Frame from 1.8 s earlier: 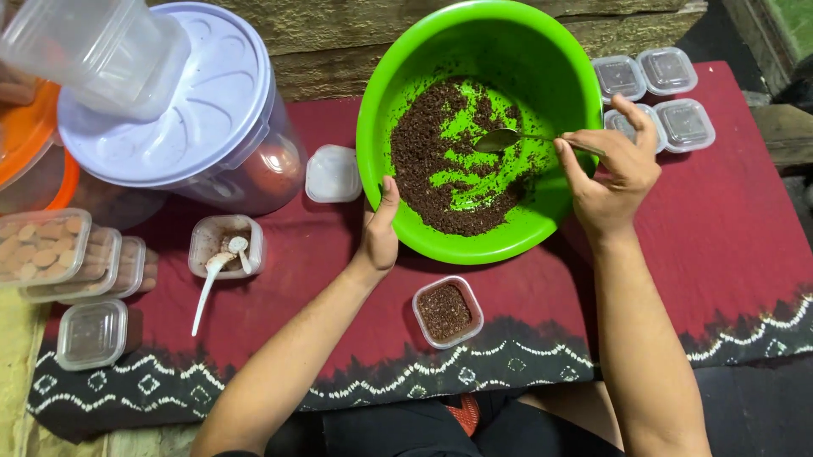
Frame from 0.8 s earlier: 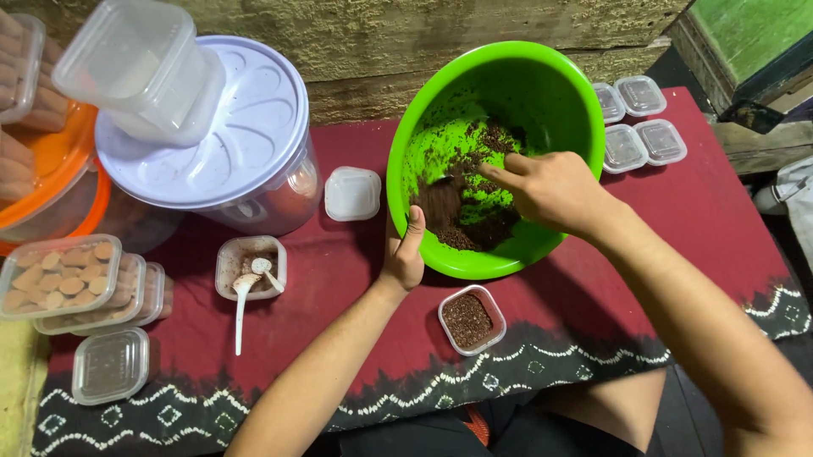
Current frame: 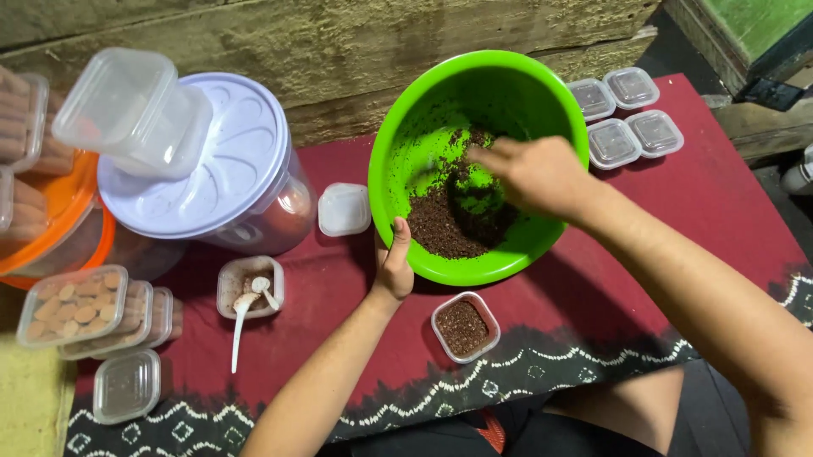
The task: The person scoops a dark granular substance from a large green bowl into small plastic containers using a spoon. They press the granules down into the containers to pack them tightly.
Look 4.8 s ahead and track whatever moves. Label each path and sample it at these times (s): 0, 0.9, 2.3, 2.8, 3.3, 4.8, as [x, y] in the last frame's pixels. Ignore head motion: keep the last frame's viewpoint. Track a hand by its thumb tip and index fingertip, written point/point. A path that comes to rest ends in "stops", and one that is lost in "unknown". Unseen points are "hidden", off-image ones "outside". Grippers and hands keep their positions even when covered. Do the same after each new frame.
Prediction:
large green plastic bowl: [479, 168] [472, 169] [466, 165] [461, 164] [464, 164] [456, 166]
metal spoon: [483, 163] [534, 148] [537, 229] [498, 238] [486, 237] [529, 215]
left hand: [400, 222]/[389, 189] [390, 224]/[382, 194] [398, 229]/[387, 199] [391, 225]/[379, 198] [393, 230]/[375, 200] [380, 225]/[373, 198]
right hand: [509, 171]/[468, 149] [568, 178]/[544, 151] [552, 245]/[554, 238] [524, 251]/[522, 245] [508, 251]/[502, 247] [553, 237]/[538, 209]

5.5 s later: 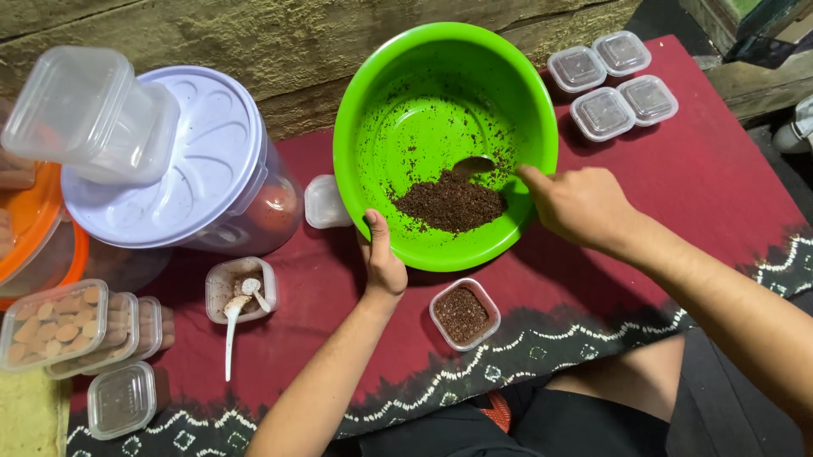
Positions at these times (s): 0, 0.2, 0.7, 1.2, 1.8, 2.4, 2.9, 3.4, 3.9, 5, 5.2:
metal spoon: [514, 173] [530, 149] [532, 172] [526, 173] [498, 181] [455, 182] [467, 182] [489, 214] [517, 198] [544, 156] [550, 160]
left hand: [365, 219]/[360, 188] [369, 219]/[361, 188] [380, 221]/[366, 189] [374, 217]/[368, 186] [377, 212]/[366, 181] [367, 218]/[360, 183] [360, 219]/[356, 186] [365, 222]/[358, 188] [378, 206]/[369, 175] [406, 209]/[426, 218] [408, 215]/[399, 189]
right hand: [546, 186]/[526, 173] [556, 174]/[540, 152] [551, 207]/[539, 168] [560, 202]/[535, 175] [528, 199]/[514, 188] [487, 180]/[455, 174] [499, 192]/[485, 188] [525, 221]/[505, 214] [539, 205]/[546, 205] [555, 128]/[544, 148] [560, 133]/[553, 154]

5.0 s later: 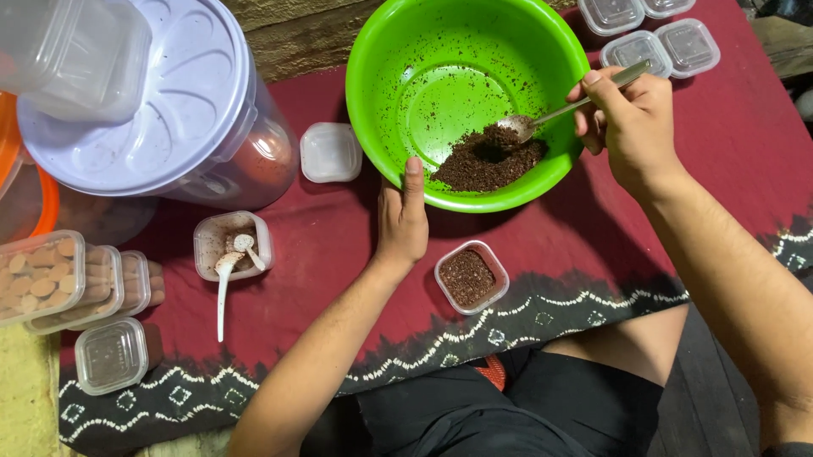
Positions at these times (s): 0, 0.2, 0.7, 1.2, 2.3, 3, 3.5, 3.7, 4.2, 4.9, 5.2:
metal spoon: [569, 107] [576, 112] [582, 128] [594, 117] [593, 117] [583, 125] [586, 125] [629, 134] [760, 164] [743, 146] [737, 147]
small open clear container of dark granules: [471, 277] [471, 277] [471, 277] [471, 277] [471, 277] [471, 277] [478, 280] [511, 273] [629, 231] [669, 183] [670, 185]
left hand: [412, 163]/[433, 175] [414, 170]/[404, 142] [401, 179]/[351, 152] [430, 163]/[425, 180] [427, 163]/[426, 165] [500, 263]/[487, 222] [500, 306]/[470, 242] [536, 305]/[506, 233] [654, 264]/[636, 178] [684, 214]/[675, 125] [680, 216]/[677, 126]
right hand: [586, 74]/[570, 97] [592, 80]/[580, 105] [596, 99]/[583, 120] [613, 84]/[597, 110] [611, 84]/[596, 107] [608, 93]/[591, 114] [615, 88]/[594, 105] [661, 97]/[636, 115] [808, 124]/[772, 142] [785, 104]/[749, 127] [781, 103]/[744, 126]

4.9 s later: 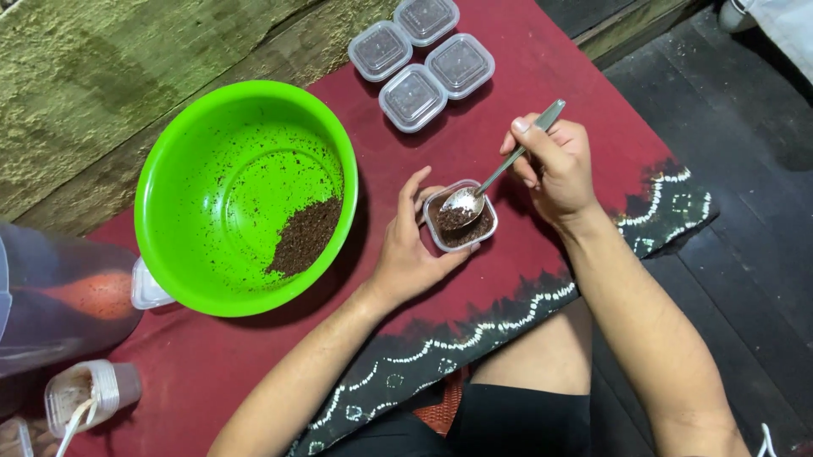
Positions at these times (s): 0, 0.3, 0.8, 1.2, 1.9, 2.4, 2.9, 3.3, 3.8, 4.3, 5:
metal spoon: [502, 168] [499, 170] [497, 173] [495, 172] [501, 164] [490, 179] [491, 176] [484, 177] [483, 178] [484, 175] [488, 171]
right hand: [516, 120]/[503, 147] [514, 120]/[499, 146] [509, 128]/[497, 153] [508, 130]/[496, 154] [531, 142]/[506, 157] [497, 138]/[488, 168] [503, 135]/[492, 163] [490, 136]/[484, 159] [488, 137]/[480, 162] [490, 133]/[482, 161] [506, 126]/[494, 157]

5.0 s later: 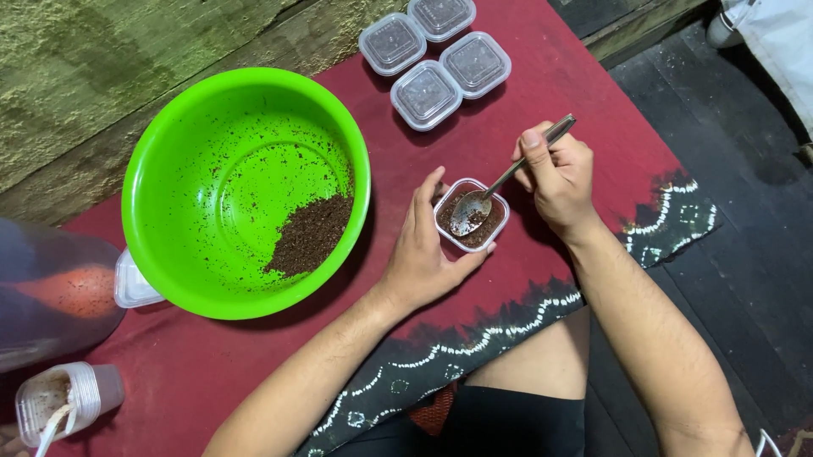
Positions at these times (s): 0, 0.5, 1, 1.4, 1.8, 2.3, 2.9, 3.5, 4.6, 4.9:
metal spoon: [508, 174] [507, 181] [505, 190] [497, 190] [493, 189] [492, 183] stops
small open clear container of dark granules: [471, 215] [471, 216] [470, 216] [463, 209] [458, 206] stops
left hand: [488, 249]/[440, 171] [484, 247]/[441, 168] [487, 248]/[443, 168] [481, 239]/[433, 166] [476, 233]/[427, 163] stops
right hand: [530, 129]/[514, 160] [528, 147]/[515, 172] [507, 163]/[506, 181] [511, 179]/[500, 184] [502, 172]/[502, 188] [501, 165]/[500, 182] [501, 162]/[500, 179] stops

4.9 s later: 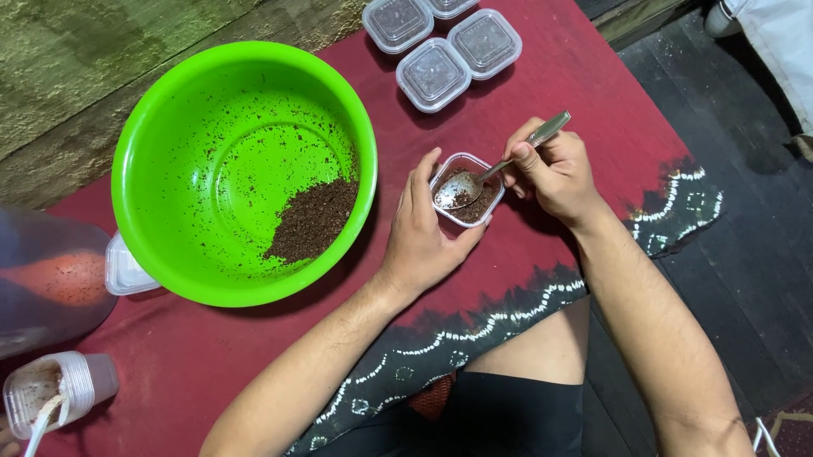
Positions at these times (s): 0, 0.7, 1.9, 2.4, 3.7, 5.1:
left hand: [485, 218]/[435, 147] [486, 219]/[436, 147] [489, 220]/[450, 152] [488, 221]/[451, 154] [488, 218]/[448, 160] [488, 219]/[448, 161]

